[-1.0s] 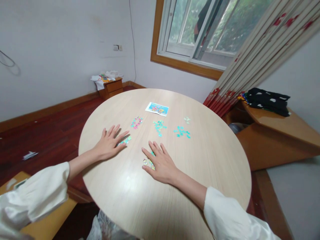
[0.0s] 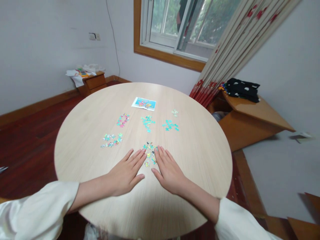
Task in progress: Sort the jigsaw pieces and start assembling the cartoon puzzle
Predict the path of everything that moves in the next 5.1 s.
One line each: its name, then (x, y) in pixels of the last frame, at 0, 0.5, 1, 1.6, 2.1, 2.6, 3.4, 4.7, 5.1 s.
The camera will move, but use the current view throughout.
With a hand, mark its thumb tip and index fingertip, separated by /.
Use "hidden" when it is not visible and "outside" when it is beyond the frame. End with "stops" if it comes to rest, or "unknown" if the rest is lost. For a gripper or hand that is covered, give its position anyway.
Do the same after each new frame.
left hand: (144, 175)/(147, 156) (144, 138)/(138, 146) (144, 155)/(150, 148) (144, 155)/(144, 154) (144, 149)/(143, 153) (143, 153)/(146, 155) (142, 141)/(137, 147) (144, 151)/(139, 155) (142, 154)/(138, 155)
right hand: (152, 170)/(152, 150) (164, 144)/(159, 147) (167, 143)/(158, 142) (152, 162)/(148, 146) (155, 157)/(153, 146) (150, 158)/(148, 153) (158, 144)/(157, 147) (148, 157)/(148, 152) (146, 157)/(145, 155)

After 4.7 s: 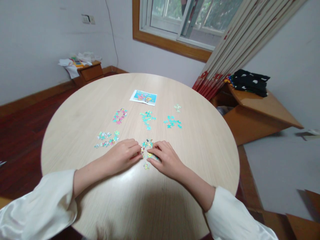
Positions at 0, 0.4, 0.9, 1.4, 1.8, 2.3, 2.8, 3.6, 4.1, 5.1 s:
yellow-green jigsaw piece: hidden (142, 154) (141, 153) (146, 106) (145, 97) (142, 95) (141, 69) (142, 73) (159, 56) (163, 56)
yellow jigsaw piece with dark markings: (150, 155) (150, 155) (150, 155) (150, 155) (150, 155) (150, 155) (150, 155) (150, 152) (160, 64) (165, 67)
left hand: (143, 153)/(138, 157) (140, 155)/(136, 157) (141, 155)/(140, 155) (147, 108)/(142, 106) (146, 100)/(134, 103) (143, 97)/(140, 91) (143, 72)/(139, 64) (145, 76)/(140, 72) (158, 66)/(160, 65) (171, 60)/(166, 69)
right hand: (148, 159)/(147, 153) (145, 158)/(144, 156) (146, 158)/(141, 157) (157, 146)/(151, 141) (161, 145)/(155, 144) (162, 144)/(155, 141) (151, 155)/(146, 149) (151, 157)/(151, 159) (161, 53)/(165, 60) (165, 61)/(161, 68)

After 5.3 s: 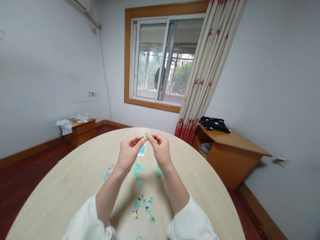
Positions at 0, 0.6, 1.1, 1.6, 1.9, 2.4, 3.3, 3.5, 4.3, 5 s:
yellow-green jigsaw piece: (146, 135) (142, 137) (142, 137) (143, 137) (142, 138) (142, 138) (141, 138) (140, 138) (143, 141) (143, 140)

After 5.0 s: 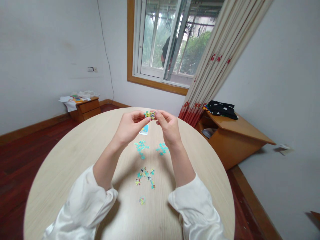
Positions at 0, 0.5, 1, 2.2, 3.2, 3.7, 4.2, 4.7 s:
pile of yellow and multicolored jigsaw pieces: (146, 178) (146, 178) (146, 178) (146, 178) (146, 178) (146, 178) (146, 176) (164, 182)
yellow-green jigsaw piece: (148, 115) (148, 115) (147, 113) (148, 113) (147, 114) (138, 116) (135, 166) (143, 174)
yellow jigsaw piece with dark markings: (153, 115) (152, 116) (152, 114) (152, 113) (150, 114) (142, 118) (136, 168) (145, 176)
left hand: (157, 119)/(150, 122) (158, 120)/(151, 121) (155, 117)/(149, 120) (153, 111)/(148, 116) (153, 116)/(147, 117) (143, 117)/(140, 119) (136, 165)/(135, 168) (144, 174)/(140, 177)
right hand: (153, 111)/(149, 114) (150, 113)/(150, 116) (153, 110)/(149, 116) (150, 113)/(151, 117) (147, 117)/(148, 120) (146, 142)/(142, 140) (133, 194)/(134, 173) (157, 192)/(153, 176)

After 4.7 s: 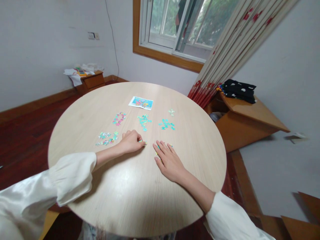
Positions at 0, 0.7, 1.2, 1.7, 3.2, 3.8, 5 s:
left hand: (145, 143)/(141, 145) (141, 158)/(146, 149) (142, 145)/(146, 148) (140, 149)/(147, 150) (137, 149)/(146, 148) stops
right hand: (156, 158)/(153, 146) (169, 150)/(162, 148) (159, 153)/(156, 152) (159, 154)/(156, 154) (177, 153)/(170, 153) (184, 155)/(173, 151) (165, 156)/(155, 154)

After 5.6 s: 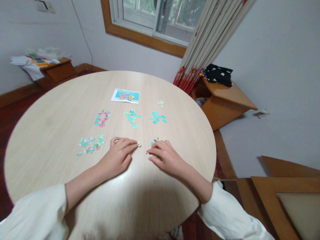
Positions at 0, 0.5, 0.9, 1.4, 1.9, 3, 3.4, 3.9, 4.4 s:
turquoise and yellow jigsaw piece: (152, 143) (152, 143) (152, 143) (152, 143) (148, 147) (143, 144) (141, 145) stops
right hand: (149, 158)/(146, 155) (167, 142)/(160, 141) (168, 141)/(160, 140) (167, 148)/(158, 147) (154, 154)/(146, 151) (144, 146)/(143, 144) (142, 147)/(140, 145) stops

